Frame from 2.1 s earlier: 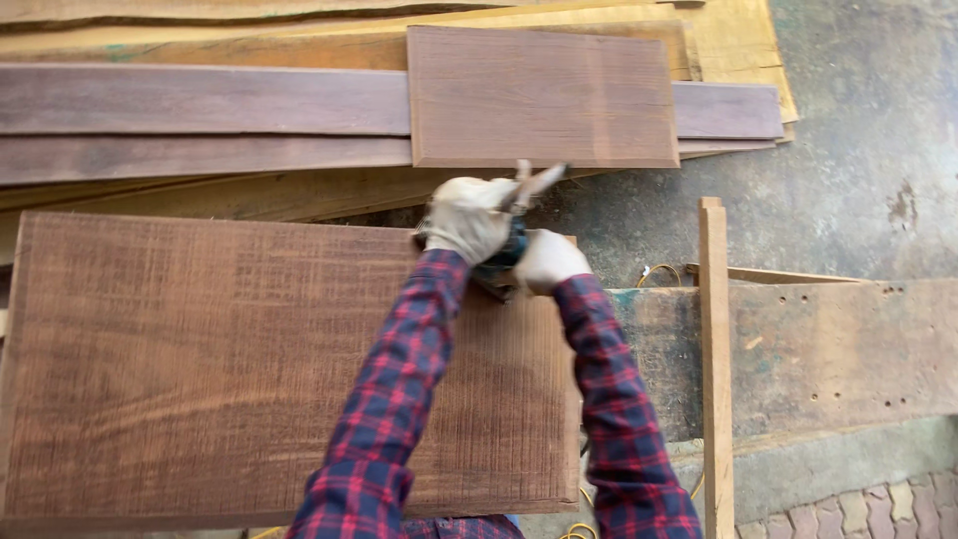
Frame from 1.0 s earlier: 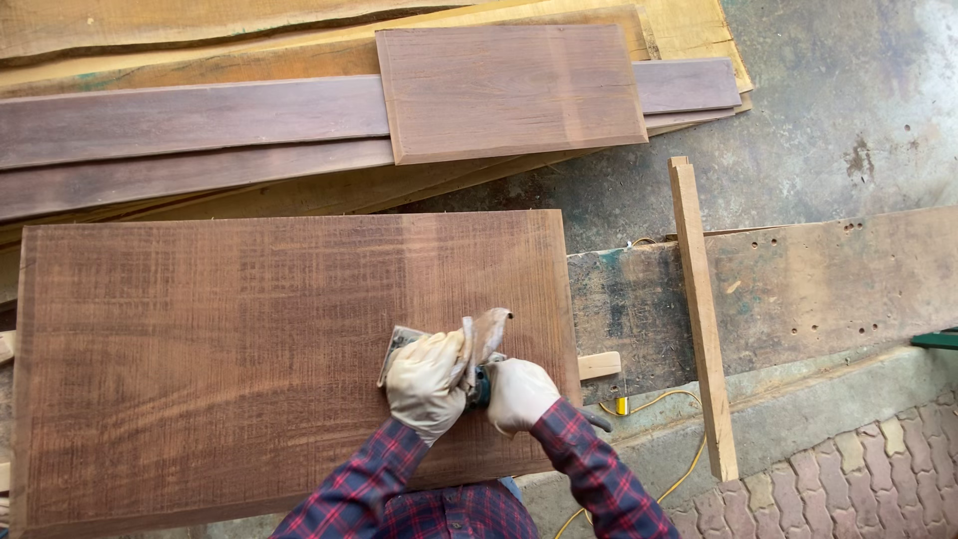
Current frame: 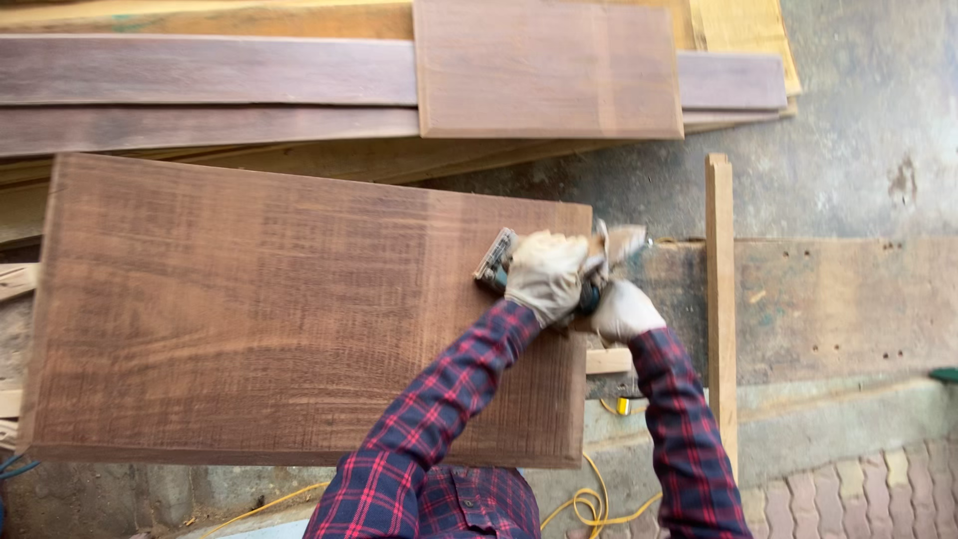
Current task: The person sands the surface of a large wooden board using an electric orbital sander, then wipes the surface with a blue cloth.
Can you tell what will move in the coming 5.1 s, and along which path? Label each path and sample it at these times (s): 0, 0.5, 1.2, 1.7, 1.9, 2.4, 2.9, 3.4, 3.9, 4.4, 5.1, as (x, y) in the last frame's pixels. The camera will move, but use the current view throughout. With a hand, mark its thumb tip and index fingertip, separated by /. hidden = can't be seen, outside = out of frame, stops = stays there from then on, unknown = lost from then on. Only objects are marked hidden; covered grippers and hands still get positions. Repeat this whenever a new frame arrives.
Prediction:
teal electric orbital sander: (557, 284) (457, 338) (533, 222) (517, 230) (444, 225) (257, 211) (364, 195) (510, 207) (426, 224) (238, 282) (417, 297)
worn grayish folded cloth: (615, 247) (493, 301) (587, 168) (575, 178) (490, 167) (243, 128) (379, 113) (585, 154) (486, 172) (219, 211) (450, 238)
left hand: (597, 254)/(577, 260) (481, 320)/(471, 296) (566, 171)/(559, 172) (553, 188)/(544, 192) (472, 181)/(464, 184) (234, 132)/(227, 136) (363, 124)/(357, 137) (562, 159)/(549, 171) (463, 180)/(457, 181) (210, 224)/(215, 219) (431, 242)/(424, 256)
right hand: (565, 327)/(584, 307) (501, 381)/(507, 360) (569, 265)/(564, 250) (541, 264)/(553, 250) (473, 258)/(492, 253) (299, 228)/(308, 216) (393, 216)/(408, 209) (548, 252)/(563, 251) (460, 266)/(479, 267) (300, 306)/(309, 293) (462, 332)/(463, 319)

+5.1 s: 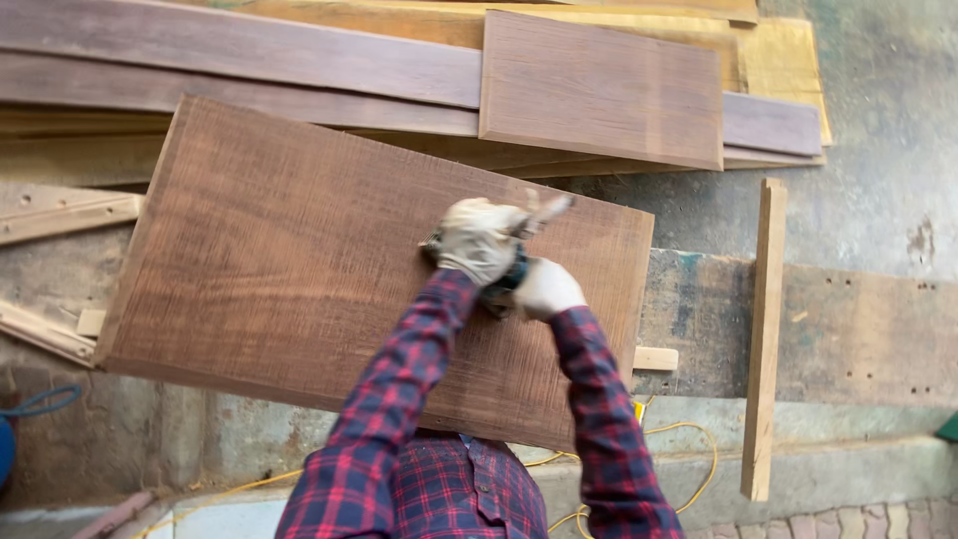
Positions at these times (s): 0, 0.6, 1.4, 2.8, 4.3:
teal electric orbital sander: (494, 269) (597, 271) (489, 307) (557, 343) (373, 358)
worn grayish folded cloth: (539, 214) (681, 246) (564, 279) (607, 311) (378, 313)
left hand: (522, 216)/(511, 230) (655, 248)/(643, 252) (545, 281)/(536, 283) (592, 316)/(603, 310) (379, 311)/(384, 285)
right hand: (528, 309)/(528, 298) (616, 319)/(634, 325) (519, 350)/(540, 352) (560, 394)/(558, 372) (398, 403)/(397, 381)

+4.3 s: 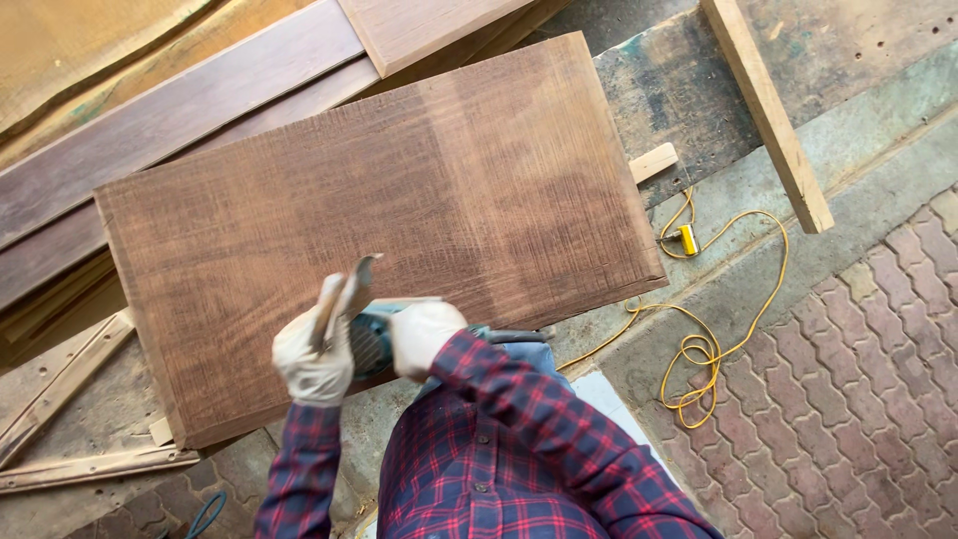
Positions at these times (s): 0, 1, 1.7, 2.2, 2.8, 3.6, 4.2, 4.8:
teal electric orbital sander: (368, 340) (634, 277) (591, 138) (585, 139) (574, 166) (503, 131) (443, 182) (564, 109)
worn grayish folded cloth: (343, 299) (668, 226) (519, 165) (514, 262) (511, 268) (515, 261) (515, 267) (511, 259)
left hand: (343, 298)/(334, 274) (652, 242)/(660, 228) (517, 173)/(510, 153) (504, 290)/(500, 257) (499, 297)/(497, 263) (501, 298)/(498, 265) (502, 299)/(498, 269) (501, 289)/(501, 263)
right hand: (418, 366)/(410, 349) (634, 304)/(644, 282) (626, 160)/(632, 155) (624, 166)/(628, 165) (615, 190)/(622, 178) (542, 150)/(554, 148) (485, 192)/(493, 186) (595, 138)/(599, 128)

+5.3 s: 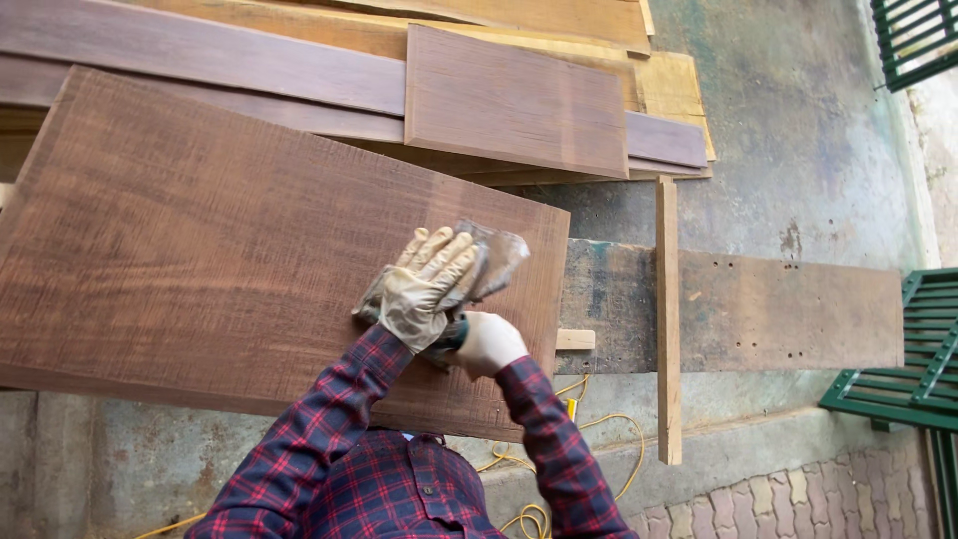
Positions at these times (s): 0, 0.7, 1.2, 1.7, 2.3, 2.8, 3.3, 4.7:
teal electric orbital sander: (434, 326) (517, 270) (453, 336) (454, 263) (510, 260) (509, 296) (505, 314) (508, 360)
worn grayish folded cloth: (488, 260) (598, 272) (506, 299) (311, 302) (364, 258) (567, 263) (562, 277) (594, 370)
left hand: (461, 286)/(471, 253) (570, 274)/(582, 255) (483, 331)/(494, 304) (294, 337)/(293, 293) (354, 271)/(340, 251) (536, 269)/(553, 245) (537, 279)/(542, 262) (562, 367)/(575, 349)
right hand: (441, 351)/(456, 347) (537, 317)/(546, 322) (473, 372)/(490, 366) (482, 298)/(495, 300) (531, 301)/(538, 302) (518, 330)/(533, 319) (532, 351)/(534, 325) (504, 419)/(516, 391)

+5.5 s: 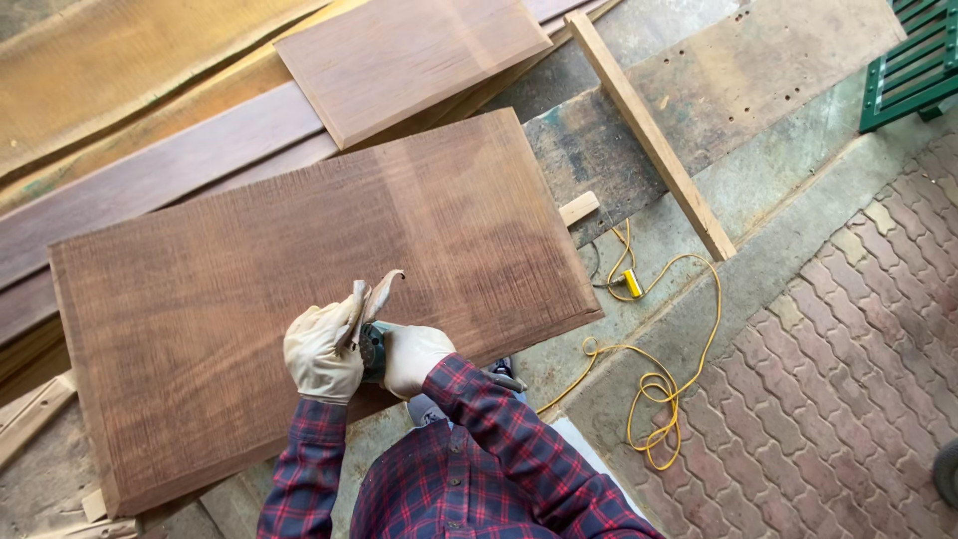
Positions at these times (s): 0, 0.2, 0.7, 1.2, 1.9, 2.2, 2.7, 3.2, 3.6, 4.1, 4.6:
teal electric orbital sander: (370, 352) (407, 335) (512, 226) (495, 137) (490, 117) (510, 151) (542, 233) (504, 198) (471, 196) (410, 273) (312, 321)
worn grayish folded cloth: (368, 304) (417, 283) (525, 168) (496, 75) (489, 62) (516, 89) (555, 173) (511, 134) (481, 121) (418, 203) (303, 246)
left hand: (358, 320)/(362, 288) (401, 296)/(405, 274) (511, 180)/(518, 169) (478, 96)/(486, 72) (477, 83)/(478, 57) (498, 110)/(505, 95) (545, 185)/(538, 188) (496, 151)/(496, 137) (464, 147)/(461, 140) (401, 227)/(399, 220) (291, 263)/(291, 256)
right hand: (394, 381)/(393, 364) (424, 359)/(425, 333) (542, 247)/(540, 238) (540, 144)/(541, 145) (538, 121)/(537, 119) (563, 162)/(560, 158) (579, 255)/(593, 247) (540, 216)/(544, 197) (507, 214)/(523, 193) (451, 282)/(466, 269) (346, 333)/(367, 321)

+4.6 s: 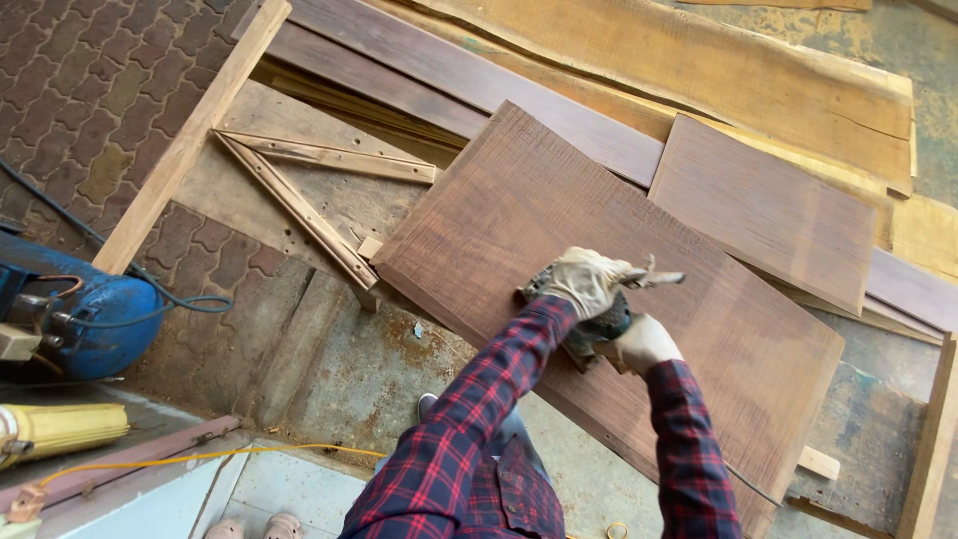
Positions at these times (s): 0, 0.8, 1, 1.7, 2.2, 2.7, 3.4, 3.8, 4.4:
teal electric orbital sander: (587, 317) (554, 258) (631, 298) (623, 278) (547, 205) (650, 249) (736, 329) (629, 262) (493, 220)
worn grayish folded cloth: (648, 277) (598, 223) (701, 273) (697, 258) (593, 166) (723, 217) (835, 331) (704, 235) (533, 174)
left hand: (627, 277)/(630, 272) (588, 220)/(598, 213) (673, 265)/(697, 271) (672, 253)/(665, 261) (577, 170)/(581, 168) (707, 214)/(702, 220) (797, 319)/(793, 324) (675, 236)/(673, 239) (517, 177)/(521, 175)
right hand: (597, 347)/(617, 355) (551, 280)/(561, 278) (615, 312)/(624, 330) (622, 315)/(635, 330) (551, 229)/(559, 230) (650, 277)/(656, 289) (727, 378)/(740, 387) (633, 301)/(645, 314) (496, 259)/(510, 253)

